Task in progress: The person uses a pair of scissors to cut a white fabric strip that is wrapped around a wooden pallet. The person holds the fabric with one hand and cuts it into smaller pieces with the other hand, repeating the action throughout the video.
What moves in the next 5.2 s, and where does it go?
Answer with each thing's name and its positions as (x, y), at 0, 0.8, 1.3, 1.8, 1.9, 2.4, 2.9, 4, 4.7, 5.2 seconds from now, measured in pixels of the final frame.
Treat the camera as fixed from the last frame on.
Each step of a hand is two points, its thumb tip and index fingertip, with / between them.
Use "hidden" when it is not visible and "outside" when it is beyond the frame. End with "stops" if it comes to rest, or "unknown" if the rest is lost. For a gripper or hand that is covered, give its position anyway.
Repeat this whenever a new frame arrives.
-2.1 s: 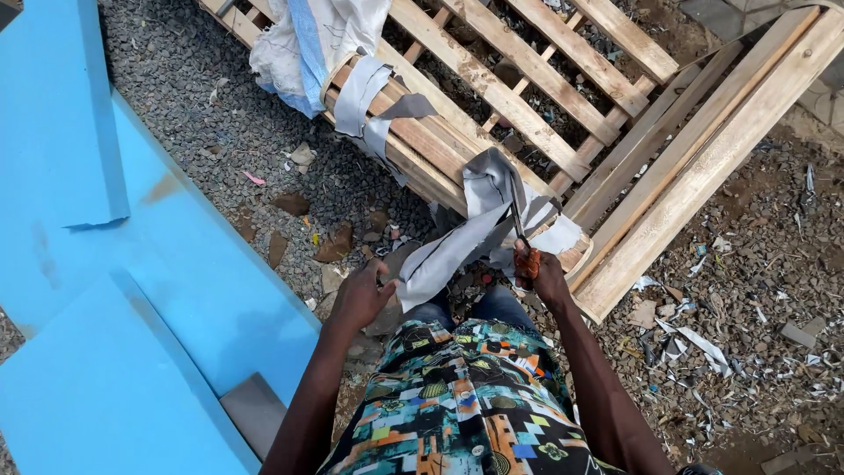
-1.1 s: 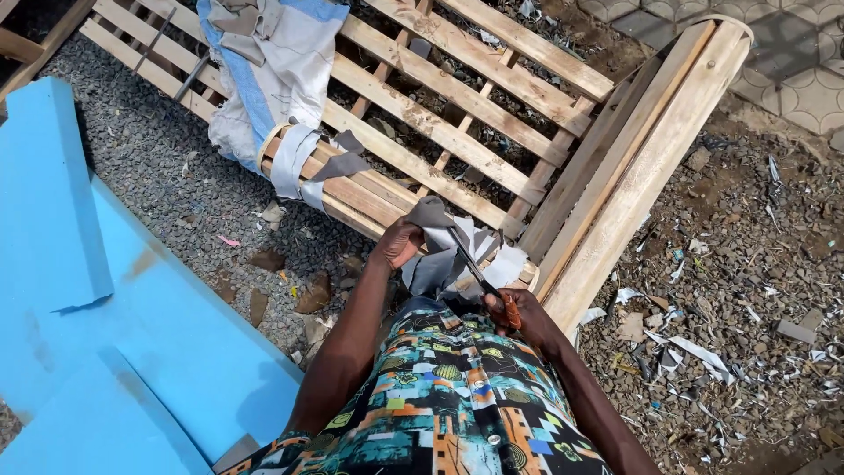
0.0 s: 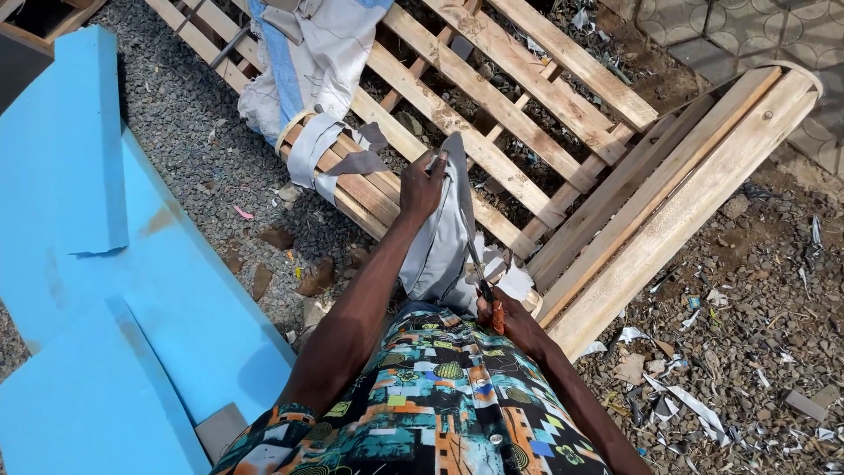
scissors with orange-wrapped handle: (483, 282) (477, 264) (483, 266) (476, 259) (475, 256) (478, 260) (484, 255) (486, 246) (487, 252) (487, 255)
large white-grey fabric piece: (442, 231) (427, 220) (431, 214) (435, 222) (435, 223) (441, 223) (451, 228) (459, 227) (452, 226) (439, 224)
left hand: (443, 154)/(434, 153) (409, 140)/(413, 138) (415, 163)/(402, 163) (433, 206)/(436, 197) (432, 206)/(435, 197) (443, 223)/(447, 212) (453, 229)/(461, 222) (456, 234)/(456, 242) (453, 231)/(443, 249) (444, 228)/(426, 251)
right hand: (481, 305)/(483, 314) (463, 276)/(473, 284) (474, 280)/(483, 291) (472, 269)/(469, 286) (474, 267)/(473, 286) (479, 268)/(475, 293) (486, 262)/(482, 288) (484, 262)/(476, 279) (488, 262)/(488, 289) (492, 269)/(492, 295)

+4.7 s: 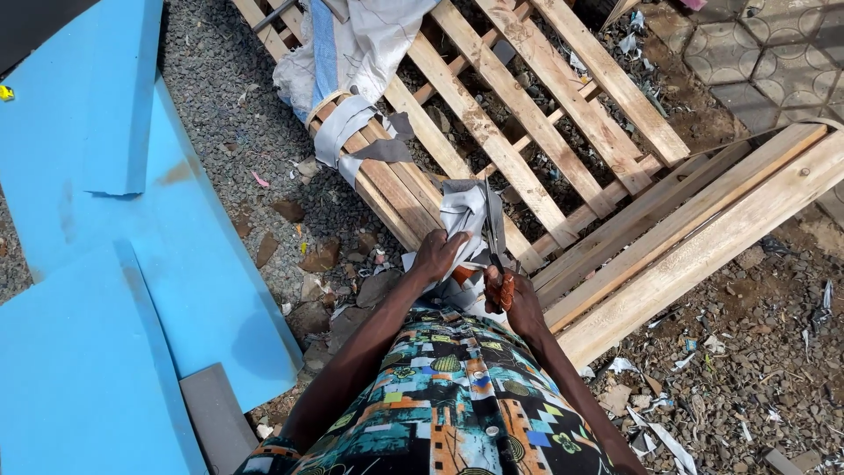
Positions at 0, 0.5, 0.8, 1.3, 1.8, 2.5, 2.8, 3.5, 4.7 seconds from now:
scissors with orange-wrapped handle: (496, 259) (495, 262) (490, 265) (488, 260) (493, 259) (496, 264) (493, 266) (498, 256) (518, 248)
large white-grey fabric piece: (464, 227) (452, 222) (457, 225) (465, 221) (469, 220) (467, 233) (467, 233) (473, 246) (433, 212)
left hand: (464, 233)/(451, 249) (456, 228)/(434, 247) (466, 244)/(464, 239) (470, 232)/(465, 232) (464, 239)/(454, 239) (467, 250)/(463, 256) (460, 245)/(452, 246) (465, 264)/(454, 253) (452, 156)/(436, 168)
right hand: (495, 269)/(490, 296) (498, 277)/(493, 302) (495, 278)/(481, 301) (488, 275)/(478, 293) (491, 275)/(487, 294) (486, 274)/(491, 298) (484, 275)/(486, 296) (490, 263)/(491, 298) (502, 257)/(505, 287)

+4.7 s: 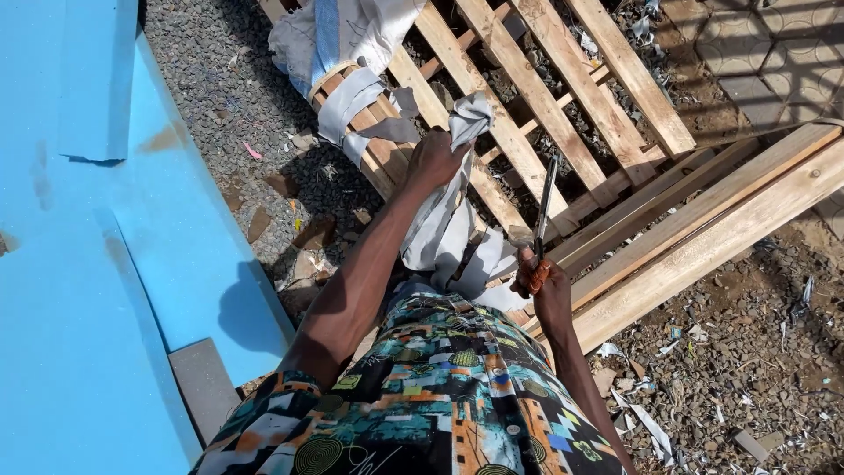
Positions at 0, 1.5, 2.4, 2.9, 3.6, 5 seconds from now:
scissors with orange-wrapped handle: (539, 241) (484, 238) (498, 314) (442, 387) (441, 409) (441, 402)
large white-grey fabric piece: (446, 198) (445, 215) (441, 259) (467, 262) stops
left hand: (468, 140)/(450, 152) (412, 235)/(407, 235) (428, 282)/(430, 273) (448, 306)/(450, 286) (457, 325)/(450, 298) (448, 328)/(444, 318)
right hand: (523, 250)/(524, 280) (454, 246)/(457, 258) (467, 315)/(480, 325) (449, 408)/(415, 421) (464, 417)/(420, 438) (453, 409)/(427, 430)

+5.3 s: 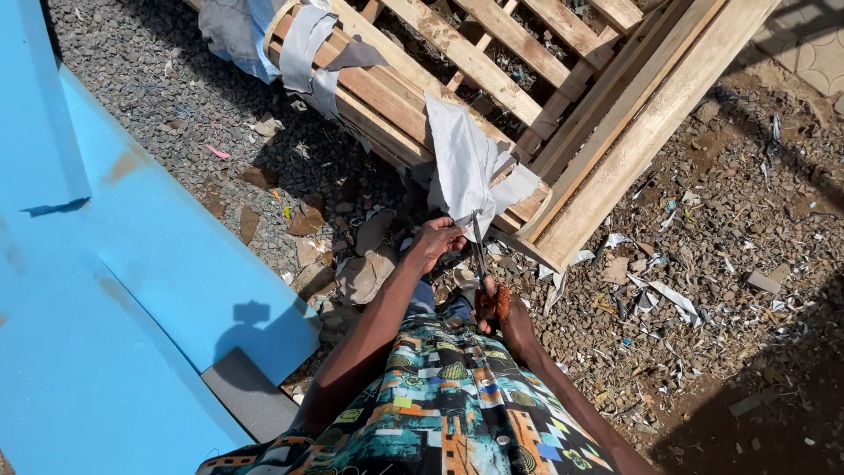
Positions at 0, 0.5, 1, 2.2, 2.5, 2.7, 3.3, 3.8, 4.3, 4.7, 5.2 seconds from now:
scissors with orange-wrapped handle: (483, 274) (488, 276) (490, 265) (492, 251) (488, 249) (488, 246) (477, 243) (467, 233) (451, 234) (447, 227) (457, 221)
large white-grey fabric piece: (464, 164) (468, 161) (470, 165) (479, 177) (474, 173) (478, 173) (464, 171) (459, 169) (455, 163) (458, 166) (463, 167)
left hand: (468, 230)/(462, 228) (480, 231)/(475, 234) (476, 234)/(468, 238) (472, 242)/(469, 249) (465, 242)/(461, 249) (460, 244)/(458, 253) (446, 254)/(444, 264) (440, 268)/(431, 273) (442, 220)/(428, 202) (458, 207)/(443, 195) (459, 208)/(447, 194)
right hand: (497, 289)/(489, 314) (500, 283)/(485, 310) (503, 282)/(496, 305) (490, 261)/(479, 288) (488, 265)/(489, 296) (487, 256)/(477, 286) (477, 263)/(475, 285) (467, 250)/(471, 278) (454, 241)/(462, 278) (452, 233)/(459, 271) (460, 230)/(470, 266)

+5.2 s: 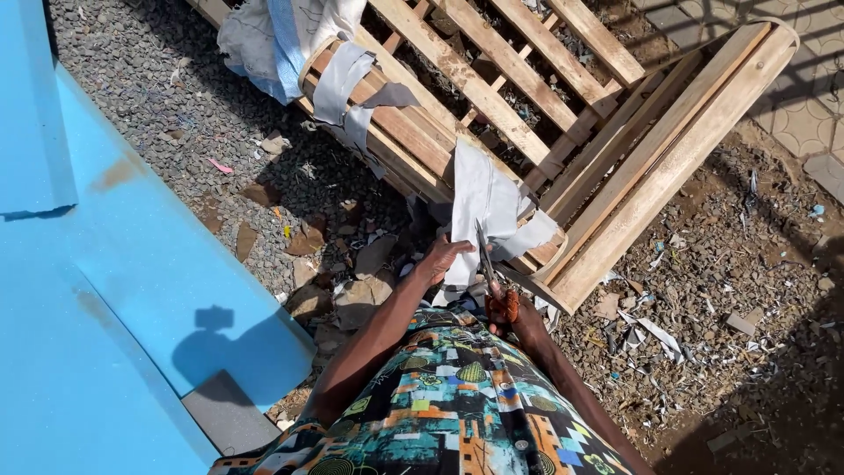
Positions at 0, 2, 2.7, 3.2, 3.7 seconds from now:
scissors with orange-wrapped handle: (489, 272) (517, 257) (515, 257) (526, 247) (519, 242)
large white-grey fabric piece: (480, 208) (492, 219) (495, 224) (494, 235) (489, 245)
left hand: (476, 249)/(461, 233) (484, 301)/(491, 297) (470, 313)/(458, 311) (489, 296)/(466, 292) (468, 330)/(446, 330)
right hand: (494, 282)/(500, 316) (515, 260)/(503, 295) (521, 258)/(512, 290) (539, 233)/(525, 268) (519, 246)/(512, 275)

